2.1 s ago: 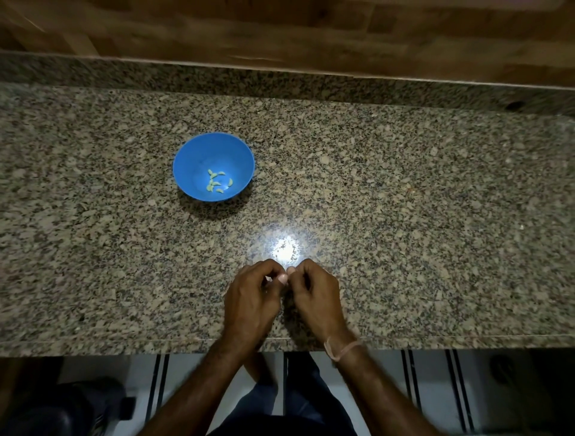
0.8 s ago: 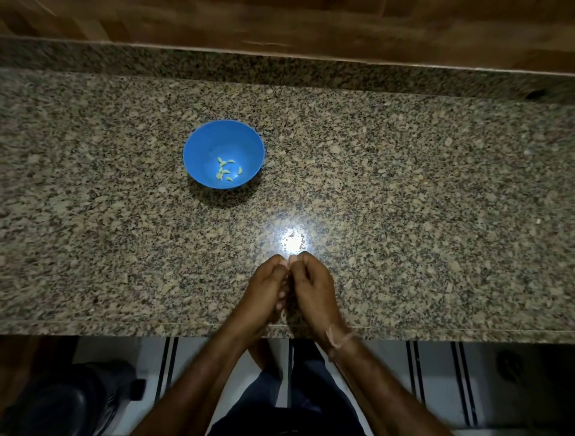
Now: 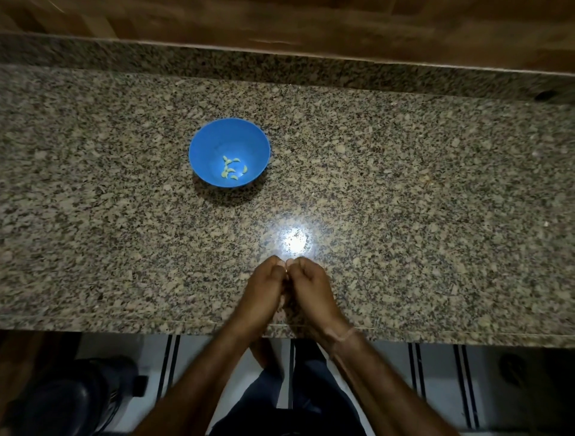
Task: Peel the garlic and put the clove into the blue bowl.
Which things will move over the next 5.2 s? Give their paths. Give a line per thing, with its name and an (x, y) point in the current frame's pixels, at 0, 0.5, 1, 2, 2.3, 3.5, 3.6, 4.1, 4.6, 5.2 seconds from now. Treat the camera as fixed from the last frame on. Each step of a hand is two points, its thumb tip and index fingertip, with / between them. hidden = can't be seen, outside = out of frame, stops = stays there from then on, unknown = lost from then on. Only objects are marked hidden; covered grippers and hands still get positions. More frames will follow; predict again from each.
left hand: (283, 263)/(285, 277) (285, 262)/(282, 272) (276, 256)/(281, 272) (279, 260)/(283, 271) (280, 260)/(285, 270) (273, 257)/(278, 265) (274, 257)/(280, 264) (276, 262)/(282, 268) (277, 261)/(280, 264) (279, 253)/(280, 254)
right hand: (291, 262)/(292, 276) (282, 271)/(289, 281) (285, 263)/(286, 277) (287, 258)/(282, 275) (288, 258)/(282, 275) (280, 264)/(279, 262) (280, 264)/(281, 262) (284, 264)/(282, 262) (286, 255)/(281, 262) (285, 254)/(283, 265)

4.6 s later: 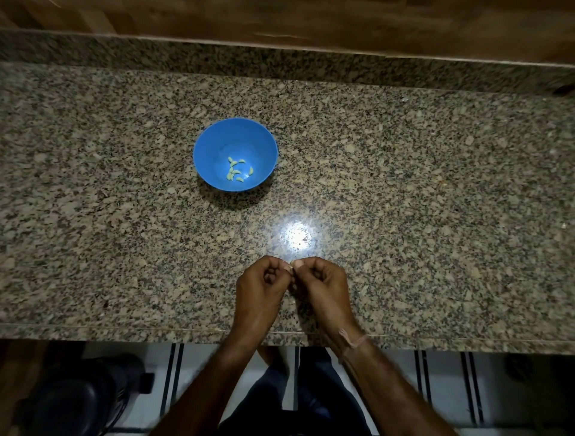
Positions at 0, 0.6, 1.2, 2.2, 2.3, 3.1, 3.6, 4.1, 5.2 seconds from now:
left hand: (286, 268)/(290, 271) (289, 261)/(290, 261) (289, 269)/(290, 272) (288, 270)/(290, 264) (290, 269)/(292, 259) (282, 262)/(285, 269) (286, 265)/(279, 277) (279, 266)/(282, 266) (298, 279)/(286, 260)
right hand: (296, 262)/(291, 269) (294, 261)/(292, 272) (297, 262)/(296, 274) (299, 257)/(292, 277) (298, 257)/(292, 277) (302, 271)/(293, 270) (306, 266)/(301, 265) (288, 261)/(284, 269) (313, 244)/(309, 240)

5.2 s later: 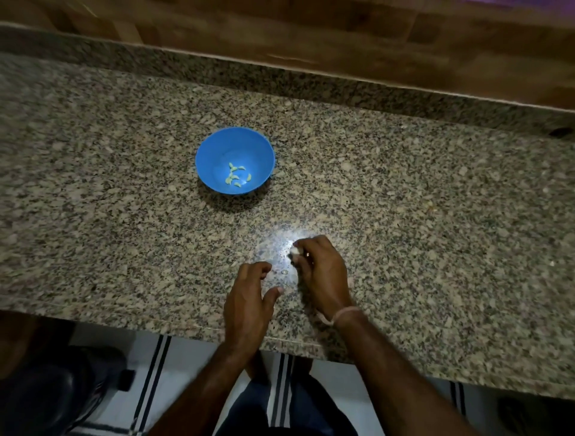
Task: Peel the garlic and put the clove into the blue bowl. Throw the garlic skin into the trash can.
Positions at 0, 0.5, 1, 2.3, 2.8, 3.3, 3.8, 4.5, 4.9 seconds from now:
garlic bulb piece: (295, 251) (288, 239) stops
garlic skin scraps: hidden (283, 271) (268, 280) (244, 298) (140, 347) outside outside hidden hidden
left hand: (279, 285)/(271, 265) (279, 271)/(284, 274) (262, 277)/(271, 284) (242, 298)/(247, 299) (138, 346)/(139, 349) outside outside unknown
right hand: (297, 252)/(294, 248) (339, 286)/(337, 262) (305, 278)/(306, 277) (274, 296)/(268, 301) (167, 335)/(158, 348) outside outside (54, 387)/(57, 388) unknown

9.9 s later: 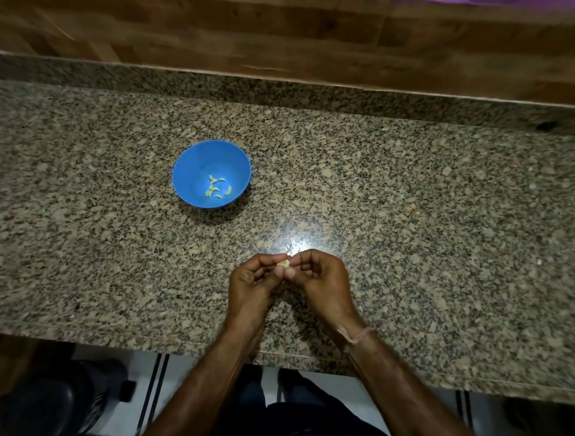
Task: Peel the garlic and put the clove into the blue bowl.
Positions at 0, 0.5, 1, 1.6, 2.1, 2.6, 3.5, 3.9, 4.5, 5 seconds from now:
garlic bulb piece: (284, 263) (283, 266) (278, 264) (260, 258) (263, 266) stops
small garlic clove: hidden hidden hidden (290, 268) (279, 291) (277, 288) (272, 283) stops
left hand: (283, 271)/(284, 260) (281, 271)/(284, 261) (276, 268)/(280, 259) (263, 259)/(265, 252) (265, 291)/(242, 264) (266, 295)/(243, 265) (268, 281)/(268, 286) (266, 276)/(270, 277) (266, 277)/(270, 288) (270, 277)/(269, 289)
right hand: (283, 270)/(288, 266) (286, 272)/(288, 270) (280, 268)/(284, 265) (291, 269)/(289, 272) (280, 291)/(281, 292) (281, 289)/(279, 292) (275, 285)/(273, 291) (276, 275)/(279, 298) (277, 276)/(279, 295) (277, 279)/(275, 298)

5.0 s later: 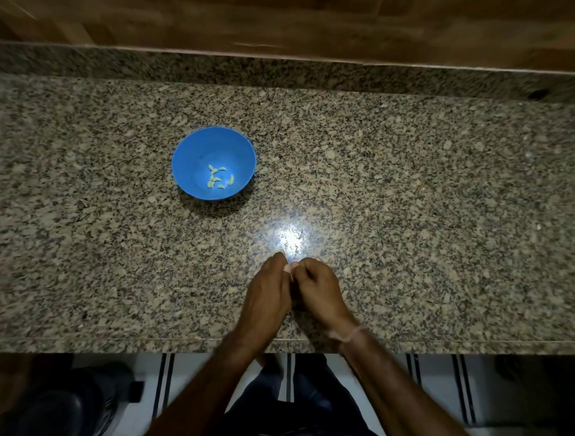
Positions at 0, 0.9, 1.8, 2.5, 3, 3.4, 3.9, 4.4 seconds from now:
small garlic clove: (291, 268) (291, 276) (293, 281) (296, 277) (295, 278) (291, 272) stops
left hand: (289, 266)/(289, 278) (284, 277)/(286, 277) (287, 277)/(290, 279) (290, 274)/(291, 283) (288, 277)/(290, 292) (284, 268)/(286, 269) (285, 277)/(287, 278) (284, 272)/(289, 274)
right hand: (294, 267)/(296, 286) (292, 280)/(290, 278) (296, 279)/(293, 286) (300, 271)/(304, 289) (301, 272)/(308, 289) (297, 272)/(293, 279) stops

